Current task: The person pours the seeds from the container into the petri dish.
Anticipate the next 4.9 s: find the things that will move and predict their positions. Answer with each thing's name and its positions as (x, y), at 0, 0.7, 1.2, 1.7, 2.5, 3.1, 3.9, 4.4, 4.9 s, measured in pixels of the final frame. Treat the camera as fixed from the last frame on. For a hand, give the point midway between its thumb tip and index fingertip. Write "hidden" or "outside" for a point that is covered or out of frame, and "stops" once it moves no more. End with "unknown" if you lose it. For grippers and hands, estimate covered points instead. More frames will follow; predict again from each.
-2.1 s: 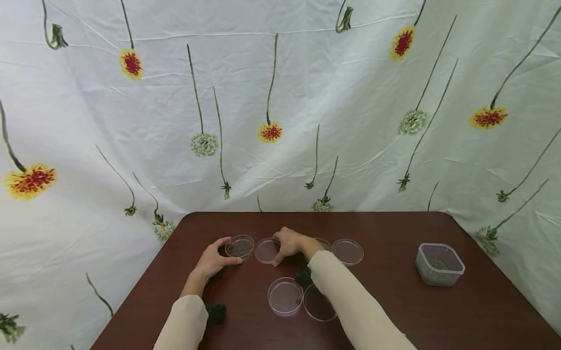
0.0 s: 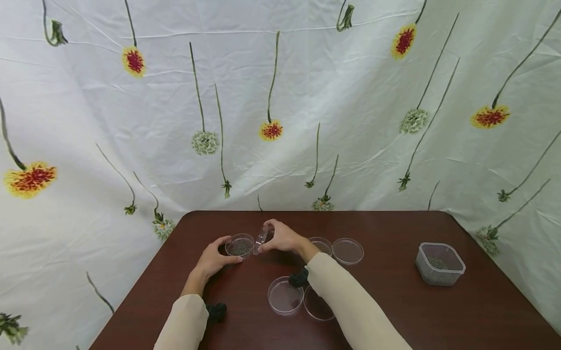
clear petri dish lid: (262, 240) (259, 238) (256, 236) (253, 234) (244, 236) (240, 237) (239, 241) stops
right hand: (250, 237) (246, 238) (242, 238) (239, 234) (230, 236) (228, 239) (228, 244) (230, 245) (233, 243)

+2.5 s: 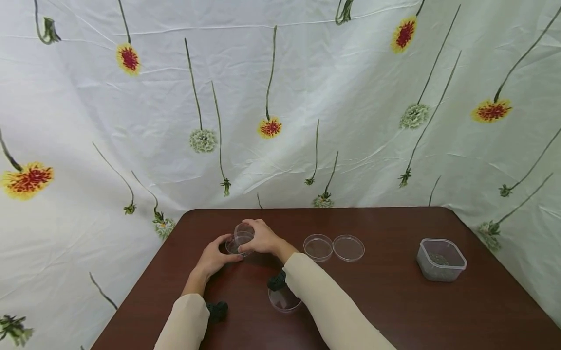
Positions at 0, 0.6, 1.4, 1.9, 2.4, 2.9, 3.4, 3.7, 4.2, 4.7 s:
clear petri dish lid: (244, 234) (240, 236) (239, 240) (240, 240) (240, 242) stops
right hand: (230, 234) (228, 238) (228, 243) (230, 243) (233, 241) (232, 241) (234, 240) (235, 240) (241, 232) (255, 216)

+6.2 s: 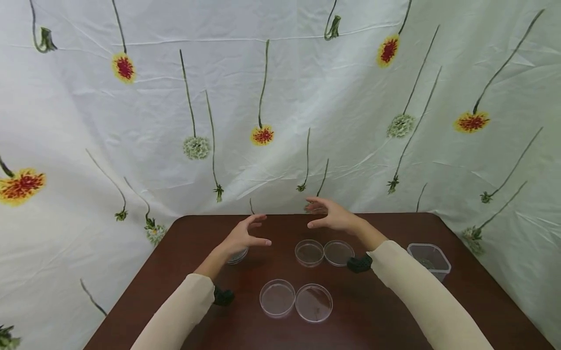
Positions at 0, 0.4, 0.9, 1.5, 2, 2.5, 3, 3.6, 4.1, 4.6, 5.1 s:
left hand: (257, 227) (274, 232) (288, 242) (291, 251) stops
right hand: (295, 211) (309, 213) (330, 216) (355, 223) (370, 224) (390, 226) (406, 232) (413, 247) (414, 253) (415, 256) (409, 249)

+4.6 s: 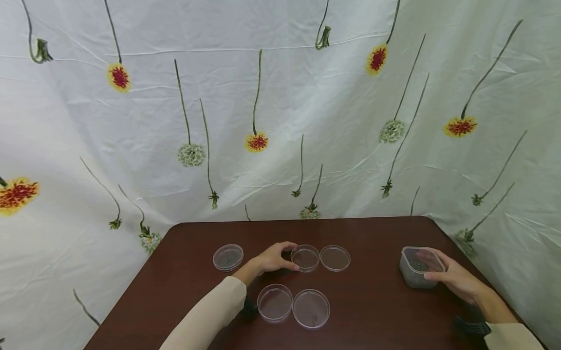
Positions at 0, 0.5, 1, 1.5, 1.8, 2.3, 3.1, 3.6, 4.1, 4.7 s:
square plastic seed container: (422, 267) (417, 262) (405, 253) (387, 245) (375, 239) (354, 233) (322, 232) (315, 233) stops
right hand: (409, 259) (404, 252) (391, 245) (374, 237) (361, 231) (342, 225) (310, 229) (303, 232) stops

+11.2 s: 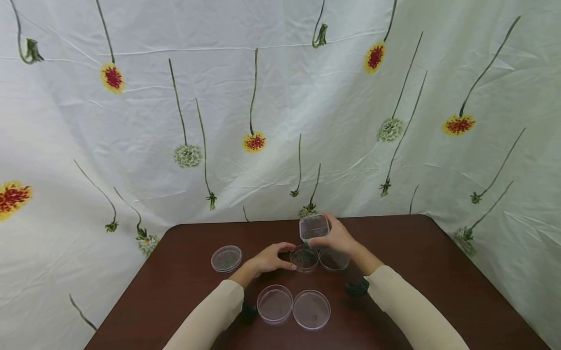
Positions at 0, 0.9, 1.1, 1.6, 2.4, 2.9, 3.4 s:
square plastic seed container: (315, 230) (320, 226) (323, 226) (340, 228) (384, 233) (397, 251) (400, 254)
right hand: (302, 225) (310, 218) (313, 218) (328, 220) (371, 226) (384, 243) (389, 247)

